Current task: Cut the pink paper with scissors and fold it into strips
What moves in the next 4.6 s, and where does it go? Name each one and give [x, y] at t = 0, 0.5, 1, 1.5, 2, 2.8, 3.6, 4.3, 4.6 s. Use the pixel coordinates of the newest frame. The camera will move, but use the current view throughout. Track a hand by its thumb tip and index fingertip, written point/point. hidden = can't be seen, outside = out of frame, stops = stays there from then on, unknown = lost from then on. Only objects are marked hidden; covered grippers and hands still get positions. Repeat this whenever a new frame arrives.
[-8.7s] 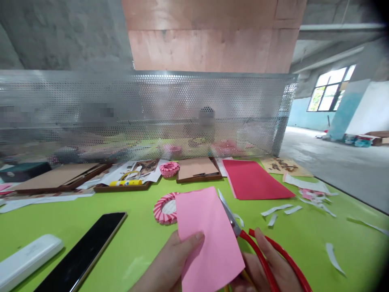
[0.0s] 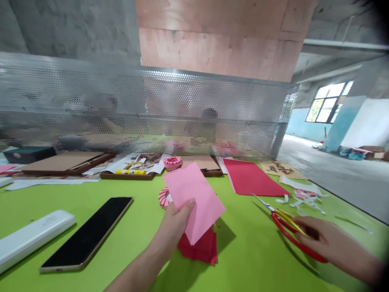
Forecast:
pink paper sheets: [194, 201] [206, 211] [219, 223] [221, 223] [216, 232] [215, 234] [218, 233] [220, 222] [213, 216]
red and yellow scissors: [283, 221] [272, 218] stops
left hand: [198, 201]/[199, 203] [203, 206]/[205, 208] [215, 219]/[219, 218] [213, 213]/[220, 220] [196, 200]/[196, 208] [191, 202]/[194, 205] [190, 192]/[198, 196] [211, 210]/[216, 217] [205, 207]/[209, 213]
right hand: [295, 231]/[287, 226] [272, 219]/[268, 211] [226, 214]/[218, 217] [230, 217]/[220, 220] [225, 231]/[220, 239] [226, 234]/[222, 242] [228, 230]/[221, 234] [228, 212]/[221, 218] [229, 220]/[218, 202]

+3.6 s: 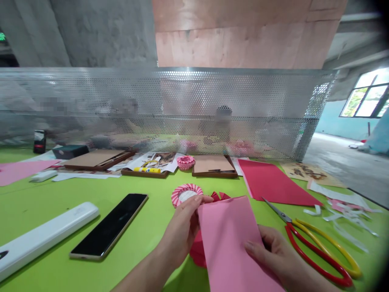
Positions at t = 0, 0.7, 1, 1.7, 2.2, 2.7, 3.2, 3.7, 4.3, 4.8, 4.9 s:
pink paper sheets: [233, 246] [235, 233] [227, 225] [268, 212] [266, 218] [271, 226] [265, 217] [269, 222] [250, 228] [234, 242] [235, 242]
left hand: [202, 196]/[211, 201] [224, 218]/[230, 225] [218, 213]/[222, 220] [259, 221]/[265, 218] [257, 228]/[260, 212] [262, 233]/[263, 229] [261, 240]/[268, 232] [260, 233]/[263, 228] [242, 231]/[248, 231] [228, 231]/[234, 237] [227, 231]/[234, 237]
right hand: [244, 243]/[236, 245] [245, 222]/[236, 227] [246, 233]/[233, 209] [282, 233]/[271, 209] [281, 227]/[275, 205] [277, 233]/[273, 231] [277, 234]/[270, 224] [279, 235]/[268, 222] [262, 228]/[255, 222] [249, 236]/[238, 234] [248, 236]/[240, 235]

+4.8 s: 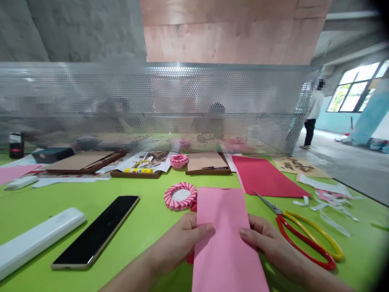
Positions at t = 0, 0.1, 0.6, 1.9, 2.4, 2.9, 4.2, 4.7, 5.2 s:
pink paper sheets: [225, 238] [226, 239] [235, 245] [243, 260] [242, 261] [241, 253] [243, 263] [232, 238] [231, 225]
left hand: [218, 228]/[225, 233] [218, 229]/[225, 234] [218, 233]/[225, 229] [219, 239]/[225, 236] [217, 240]/[221, 243] [218, 239]/[220, 238] [221, 236]/[226, 235] [210, 224]/[216, 225] [214, 234]/[222, 219]
right hand: [239, 232]/[230, 231] [239, 232]/[231, 232] [246, 230]/[237, 226] [248, 222]/[245, 233] [250, 226]/[248, 239] [248, 224]/[239, 214] [253, 227]/[249, 235] [258, 207]/[239, 214] [241, 220]/[242, 226]

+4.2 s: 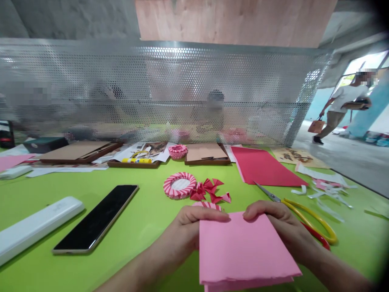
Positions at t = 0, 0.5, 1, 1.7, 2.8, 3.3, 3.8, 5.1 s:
pink paper sheets: [244, 248] [233, 225] [232, 213] [213, 219] [216, 225] [220, 234] [230, 217] [223, 230]
left hand: [222, 224]/[227, 222] [211, 212]/[217, 213] [214, 222]/[223, 207] [208, 202]/[217, 204] [213, 206]/[219, 215] [219, 211]/[220, 226] [227, 220]/[225, 233] [225, 226]/[226, 221]
right hand: [255, 215]/[251, 222] [260, 196]/[240, 203] [241, 208]/[242, 214] [239, 204]/[233, 194] [231, 216]/[236, 224] [230, 223]/[224, 224] [240, 208]/[237, 216] [232, 222]/[231, 230]

